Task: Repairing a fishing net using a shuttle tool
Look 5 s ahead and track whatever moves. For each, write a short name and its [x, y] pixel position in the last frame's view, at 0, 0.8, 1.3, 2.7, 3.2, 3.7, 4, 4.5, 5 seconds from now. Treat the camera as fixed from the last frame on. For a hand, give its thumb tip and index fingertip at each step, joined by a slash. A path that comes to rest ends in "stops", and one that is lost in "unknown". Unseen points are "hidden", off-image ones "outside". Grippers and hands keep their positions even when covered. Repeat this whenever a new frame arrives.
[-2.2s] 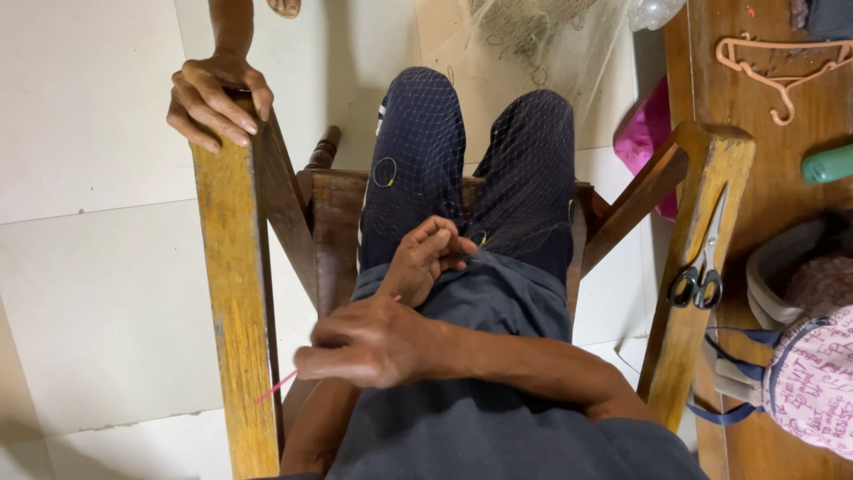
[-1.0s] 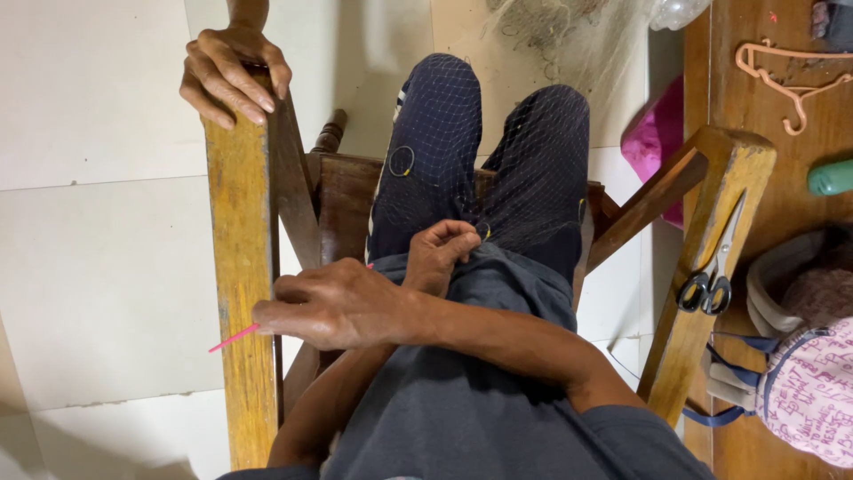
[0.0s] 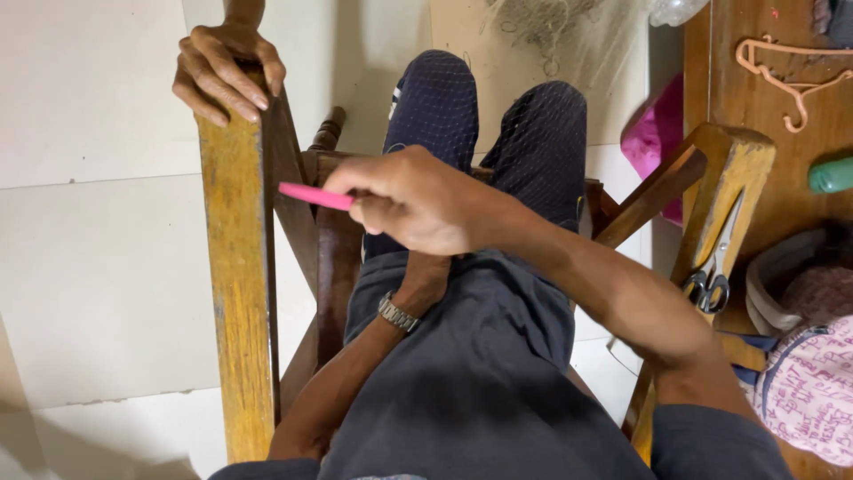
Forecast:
pink netting shuttle: [341, 203] [514, 244] [511, 237] [475, 224] [471, 218] [454, 205] [445, 159] [328, 417] [304, 394]
fine mesh fishing net: [501, 136] [502, 151] [502, 150] [498, 147] [501, 147] [499, 144] [506, 129] [506, 151] [504, 154]
left hand: [474, 232]/[469, 243] [477, 240]/[480, 239] [476, 242]/[478, 239] [474, 229]/[473, 225] [480, 229]/[479, 225] [477, 228]/[480, 227] [481, 228]/[482, 230] [477, 238]/[479, 245] [468, 251]/[469, 268]
right hand: [364, 204]/[338, 207] [524, 242]/[520, 238] [519, 237]/[516, 233] [485, 231]/[481, 220] [490, 231]/[484, 220] [458, 215]/[463, 205] [444, 174]/[455, 181] [359, 374]/[326, 395] [337, 386]/[311, 378]

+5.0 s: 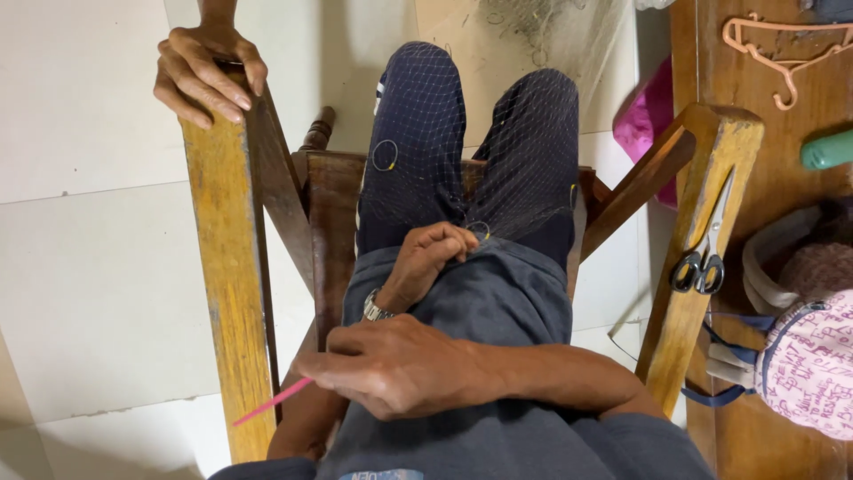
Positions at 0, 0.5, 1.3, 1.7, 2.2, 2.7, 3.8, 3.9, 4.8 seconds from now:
pink netting shuttle: [296, 388] [429, 276] [457, 228] [462, 229] [383, 331] [383, 107] [611, 46] [613, 41] [392, 114]
fine mesh fishing net: [489, 141] [480, 138] [483, 137] [485, 135] [486, 137] [545, 137] [514, 127] [522, 125] [526, 125]
left hand: [458, 241]/[460, 258] [456, 230]/[462, 232] [454, 218]/[457, 221] [457, 217]/[459, 222] [459, 221]/[462, 225] [447, 244]/[447, 243] [481, 245]/[483, 220] [484, 249]/[486, 233] [454, 193]/[454, 186]
right hand: [329, 379]/[303, 372] [452, 272]/[432, 275] [466, 228]/[463, 216] [462, 228]/[464, 227] [392, 321]/[379, 317] [401, 126]/[387, 131] outside/[604, 18] outside/[603, 22] [411, 123]/[390, 97]

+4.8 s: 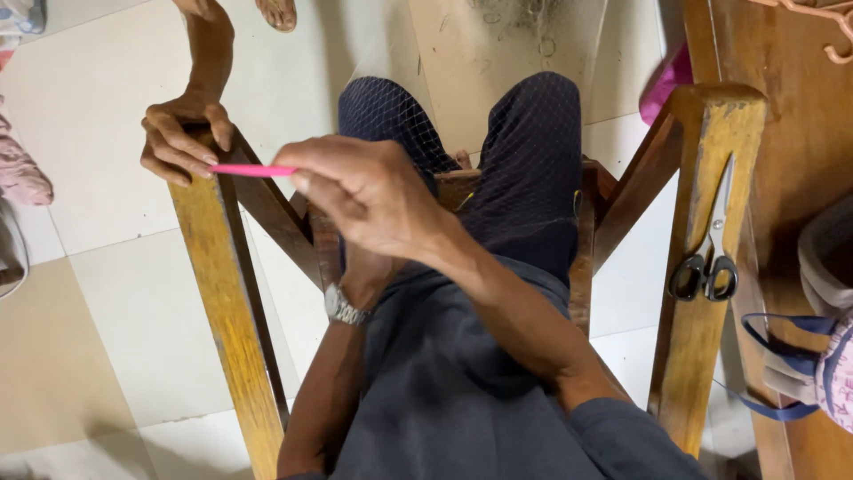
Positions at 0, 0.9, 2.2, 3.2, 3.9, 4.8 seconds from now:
pink netting shuttle: [283, 171] [218, 267] [455, 190] [326, 334] [327, 359] [326, 357]
fine mesh fishing net: [480, 140] [470, 143] [442, 140] [458, 144] [469, 149] [464, 148]
left hand: [416, 217]/[415, 209] [432, 234]/[417, 220] [403, 212]/[422, 225] [410, 229]/[420, 229] [430, 234]/[421, 226] [430, 237]/[418, 227]
right hand: [308, 174]/[273, 157] [234, 265]/[223, 270] [467, 182]/[462, 186] [320, 346]/[316, 350] [315, 376]/[318, 368] [315, 365]/[316, 370]

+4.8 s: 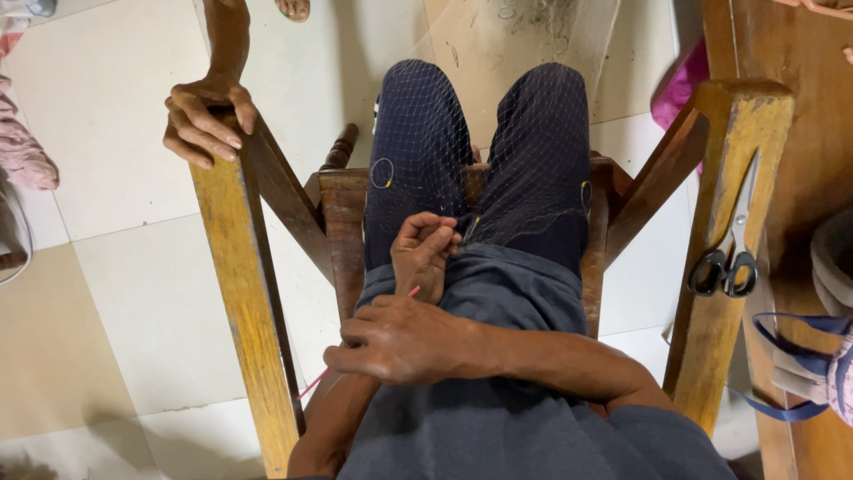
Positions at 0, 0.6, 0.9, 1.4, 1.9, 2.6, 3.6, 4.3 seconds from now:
pink netting shuttle: [355, 345] [339, 334] [336, 291] [463, 218] [474, 224] [467, 224] [454, 219] [410, 208]
left hand: [449, 230]/[437, 220] [445, 226]/[430, 224] [429, 219]/[409, 213] [437, 225]/[418, 213] [442, 227]/[426, 212] [449, 230]/[433, 208] [458, 225]/[442, 206] [455, 223]/[446, 201]
right hand: [345, 352]/[343, 358] [330, 351]/[320, 347] [362, 277]/[361, 273] [477, 218]/[464, 213] [490, 224]/[477, 221] [483, 225]/[468, 221] [467, 229]/[455, 219] [416, 226]/[417, 196]

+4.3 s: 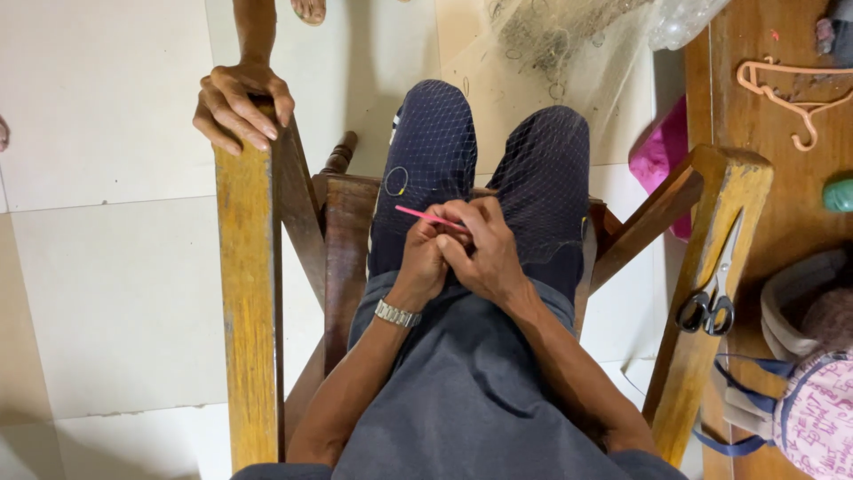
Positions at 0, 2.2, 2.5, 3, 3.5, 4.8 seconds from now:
pink netting shuttle: [436, 220] [483, 192] [495, 214] [466, 235] [449, 245] [478, 222]
left hand: [465, 241]/[460, 218] [449, 239]/[452, 241] [441, 235]/[448, 238] [438, 232]/[448, 238] [440, 231]/[449, 237] [435, 233]/[441, 242]
right hand: [439, 238]/[444, 209] [490, 186]/[477, 188] [509, 208]/[502, 207] [483, 230]/[475, 225] [471, 244]/[462, 230] [526, 208]/[515, 211]

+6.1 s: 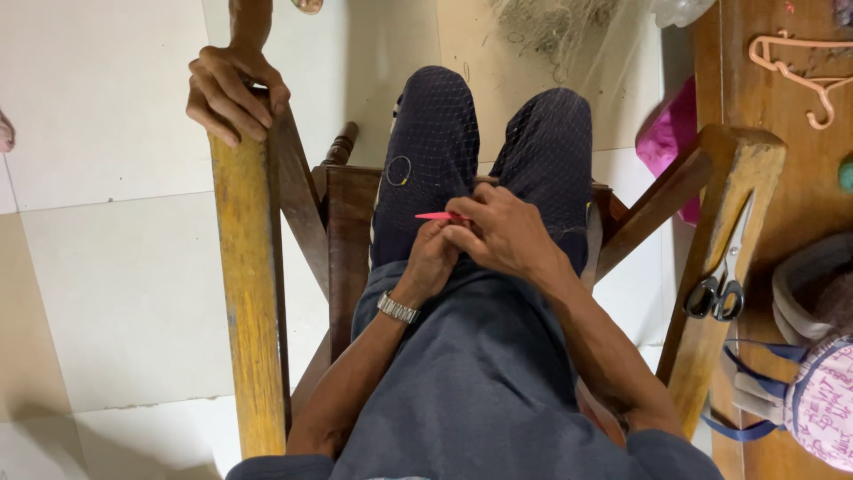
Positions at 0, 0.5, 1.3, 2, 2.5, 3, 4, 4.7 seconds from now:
pink netting shuttle: [450, 216] [402, 305] [403, 365] [367, 293] [308, 287] [289, 303] [316, 290] [314, 330]
left hand: [465, 228]/[469, 234] [456, 226]/[465, 232] [450, 247]/[455, 242] [460, 234]/[450, 219] [462, 233]/[445, 217] [464, 218]/[447, 208] [455, 231]/[431, 225] [458, 229]/[434, 233]
right hand: [447, 229]/[450, 208] [455, 225]/[466, 225] [424, 367]/[395, 361] [379, 306]/[353, 302] [325, 275]/[311, 276] [312, 296]/[288, 296] [339, 288]/[309, 282] [344, 320]/[308, 325]

